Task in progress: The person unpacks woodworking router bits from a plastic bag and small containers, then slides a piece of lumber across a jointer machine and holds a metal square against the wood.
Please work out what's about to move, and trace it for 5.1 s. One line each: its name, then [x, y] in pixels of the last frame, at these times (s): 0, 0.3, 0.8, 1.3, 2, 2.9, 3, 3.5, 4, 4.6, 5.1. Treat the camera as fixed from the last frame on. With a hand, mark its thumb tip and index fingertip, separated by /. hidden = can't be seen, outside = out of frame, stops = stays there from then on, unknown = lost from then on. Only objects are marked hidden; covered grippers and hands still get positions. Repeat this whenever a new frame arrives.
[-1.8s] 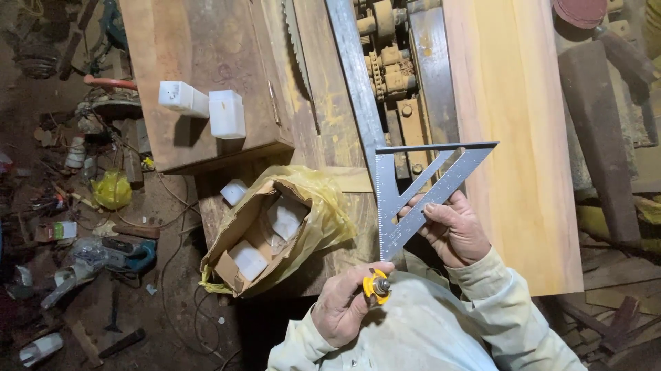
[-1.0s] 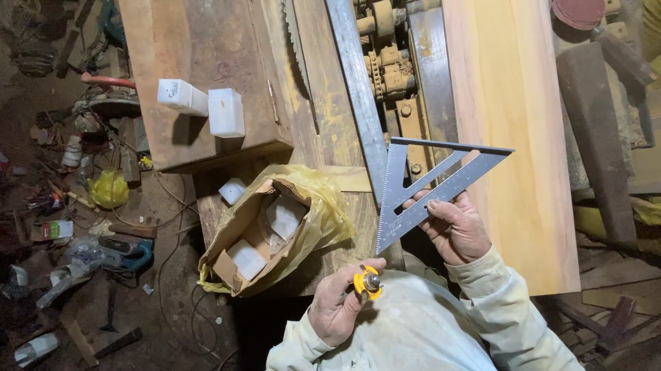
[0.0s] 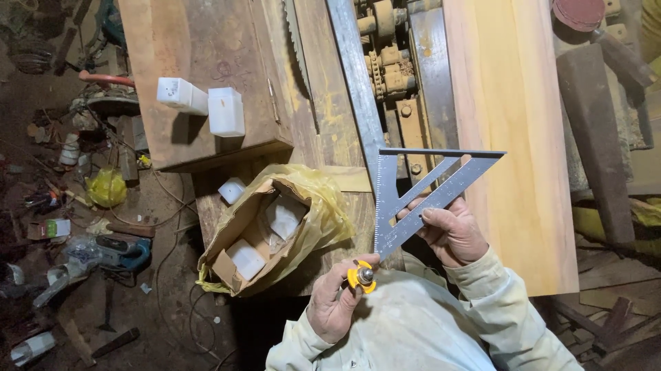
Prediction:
metal triangular speed square: [420, 190] [411, 196] [395, 221] [394, 216] [441, 210] [445, 211] [444, 212] [444, 211] [441, 208] stops
yellow router bit: [362, 276] [360, 276] [335, 230] [344, 248] [384, 309] [386, 306] [386, 307] [384, 306] [382, 304] stops
left hand: [356, 289]/[371, 271] [353, 288]/[368, 269] [328, 243]/[340, 231] [341, 257]/[351, 240] [371, 314]/[395, 299] [374, 313]/[397, 295] [374, 312]/[397, 294] [374, 311]/[394, 296] [373, 308]/[393, 294] [369, 305]/[391, 290] [369, 305]/[389, 290]
right hand: [424, 214]/[429, 184] [418, 219]/[409, 211] [401, 241]/[398, 224] [403, 232]/[398, 220] [426, 204]/[402, 209] [417, 195]/[394, 219] [417, 195]/[392, 220] [415, 194]/[387, 219] [414, 193]/[388, 218] [413, 191]/[384, 215] [413, 191]/[383, 216]

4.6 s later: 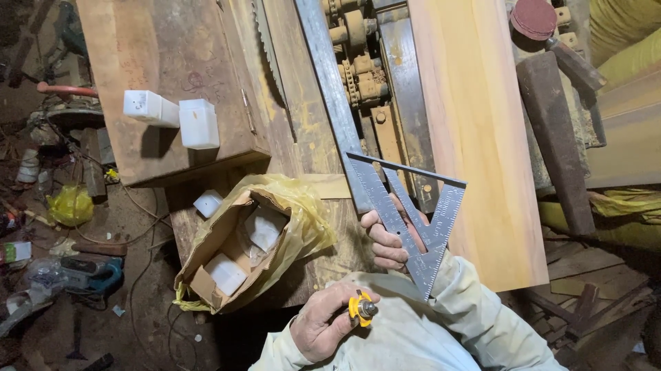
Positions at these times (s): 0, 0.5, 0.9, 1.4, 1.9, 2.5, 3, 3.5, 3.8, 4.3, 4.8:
metal triangular speed square: [414, 212] [413, 212] [413, 213] [419, 208] [418, 209] [471, 156] [484, 163] [472, 160] [473, 163] [437, 184] [437, 184]
yellow router bit: [362, 309] [363, 309] [363, 310] [362, 309] [363, 309] [356, 310] [366, 317] [374, 348] [351, 369] outside outside
left hand: [352, 315]/[373, 299] [352, 316]/[371, 299] [352, 317]/[371, 301] [353, 317]/[372, 298] [353, 316]/[373, 299] [348, 318]/[366, 301] [359, 326]/[377, 304] [367, 359]/[380, 334] outside/[358, 353] outside outside
right hand: [390, 198]/[363, 224] [390, 199]/[362, 224] [389, 199]/[362, 225] [394, 193]/[369, 217] [393, 193]/[368, 218] [490, 143]/[479, 166] [509, 159]/[492, 170] [480, 155]/[487, 181] [490, 170]/[491, 188] [385, 227]/[383, 232] [234, 313]/[235, 308]

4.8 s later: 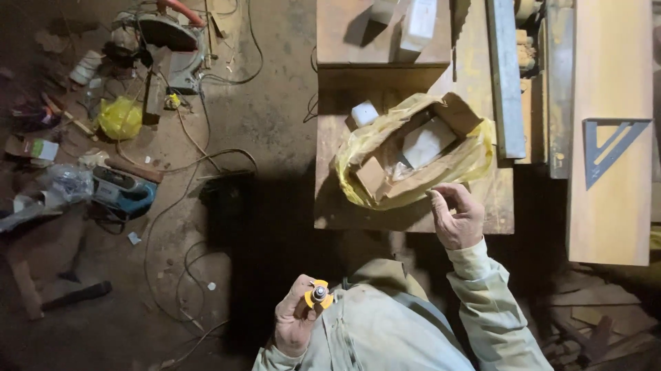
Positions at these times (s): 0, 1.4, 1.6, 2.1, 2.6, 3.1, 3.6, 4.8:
yellow router bit: [319, 296] [341, 118] [351, 121] [355, 33] outside outside outside [391, 99]
translucent white plastic bit case: [419, 23] [419, 23] [419, 23] [419, 23] [419, 23] [386, 29] [406, 47] [388, 111]
left hand: [317, 309]/[321, 298] [339, 129]/[350, 131] [343, 126]/[356, 132] [355, 45]/[364, 31] outside outside [417, 3]/outside [403, 42]/[423, 30]
right hand: [431, 192]/[430, 189] [343, 187]/[345, 185] [367, 168]/[362, 174] [356, 181]/[357, 176] [392, 37]/[442, 21] [369, 33]/[408, 20] [387, 42]/[420, 38] [365, 102]/[406, 106]

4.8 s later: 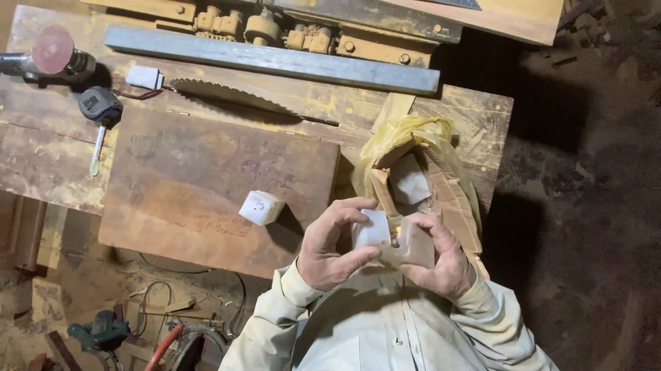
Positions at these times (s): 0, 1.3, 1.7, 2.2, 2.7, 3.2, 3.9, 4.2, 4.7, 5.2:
translucent white plastic bit case: [412, 244] [413, 183] [404, 180] [411, 200] [399, 203] hidden hidden hidden hidden hidden
white plastic case with yellow bit: hidden hidden hidden hidden hidden hidden hidden [419, 194] [417, 219] [411, 248]
white plastic case lid: hidden hidden hidden hidden hidden hidden hidden [424, 188] [410, 204] [373, 186]
left hand: [384, 252]/[368, 221] [362, 245]/[374, 228] [388, 228]/[396, 215] [391, 230]/[396, 216] [396, 225]/[387, 224] [405, 202]/[405, 192] [413, 194]/[410, 179] [404, 209]/[416, 168] [428, 229]/[416, 188] [393, 215]/[393, 188]
right hand: [398, 268]/[404, 219] [399, 203]/[405, 172] [406, 204]/[389, 170] [405, 225]/[400, 215] [404, 197]/[402, 188] [410, 207]/[409, 172] [419, 209]/[418, 179] [425, 206]/[424, 167] [391, 242]/[406, 189] [409, 239]/[406, 222]

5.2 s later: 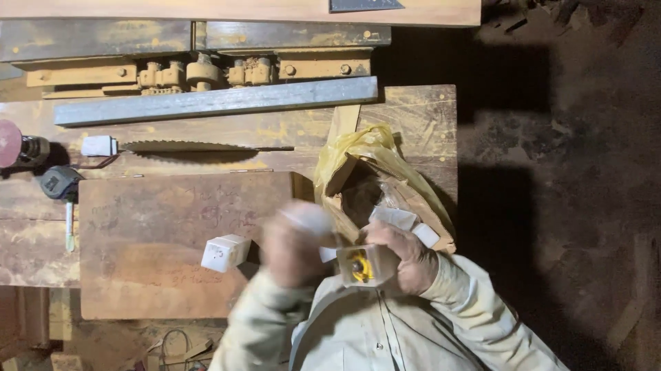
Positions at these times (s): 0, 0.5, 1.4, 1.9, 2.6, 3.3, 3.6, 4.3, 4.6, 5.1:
white plastic case with yellow bit: [367, 265] [391, 258] [392, 259] [391, 266] [395, 282] [403, 270] [406, 257] [397, 251] [398, 250] [392, 252]
white plastic case lid: [308, 218] [299, 254] [328, 266] [364, 282] [357, 288] [329, 281] [349, 289] [352, 281] stops
left hand: [331, 243]/[329, 215] [312, 262]/[286, 232] [330, 282]/[316, 244] [365, 300]/[361, 257] [359, 304]/[360, 263] [342, 306]/[334, 259] [356, 312]/[352, 265] [360, 303]/[356, 256] [360, 302]/[358, 256] [365, 299]/[361, 257]
right hand: [361, 257]/[359, 239] [379, 282]/[389, 240] [372, 276]/[391, 244] [371, 281]/[373, 249] [382, 303]/[371, 258] [408, 301]/[407, 256] [423, 272]/[411, 249] [405, 251]/[401, 249] [405, 249]/[399, 245] [386, 267]/[390, 240]

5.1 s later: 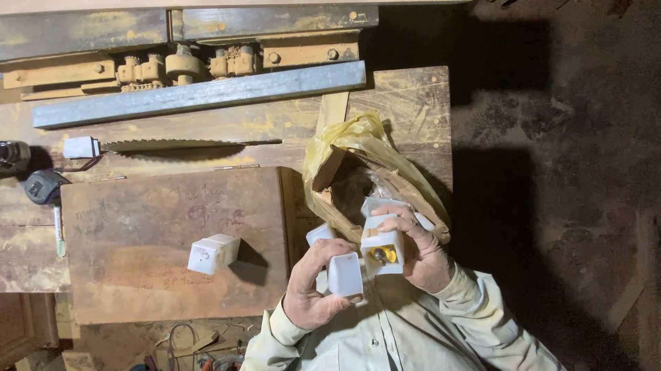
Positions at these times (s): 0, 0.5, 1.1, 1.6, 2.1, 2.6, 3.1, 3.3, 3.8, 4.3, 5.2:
white plastic case with yellow bit: [383, 245] [389, 245] [380, 248] [393, 272] [389, 316] [367, 196] [350, 195] [338, 196] stops
white plastic case lid: [345, 274] [345, 273] [343, 266] [353, 272] [354, 314] [354, 210] [336, 193] [328, 204] stops
closed white plastic bit case: [424, 222] [424, 222] [424, 222] [424, 222] [424, 222] [424, 222] [424, 222] [424, 222] [424, 222] [420, 233] [410, 255]
cardboard box in yellow plastic bag: [371, 184] [371, 184] [371, 184] [371, 184] [371, 184] [370, 188] [372, 192] [370, 190] [376, 185] [378, 186] [394, 181]
left hand: [353, 298]/[348, 253] [352, 300]/[350, 253] [355, 290]/[346, 244] [365, 301]/[358, 247] [370, 346]/[366, 284] [359, 233]/[354, 185] [375, 221]/[369, 210] [371, 230]/[367, 229] [379, 220]/[375, 199] [402, 227]/[400, 227] [418, 274]/[420, 229]
right hand: [377, 260]/[380, 233] [390, 260]/[388, 227] [381, 275]/[377, 233] [382, 297]/[369, 248] [373, 343]/[373, 300] [403, 231]/[398, 213] [419, 267]/[418, 279] [407, 266]/[414, 275] [414, 250]/[417, 266] [407, 261]/[415, 270] [388, 287]/[405, 226]

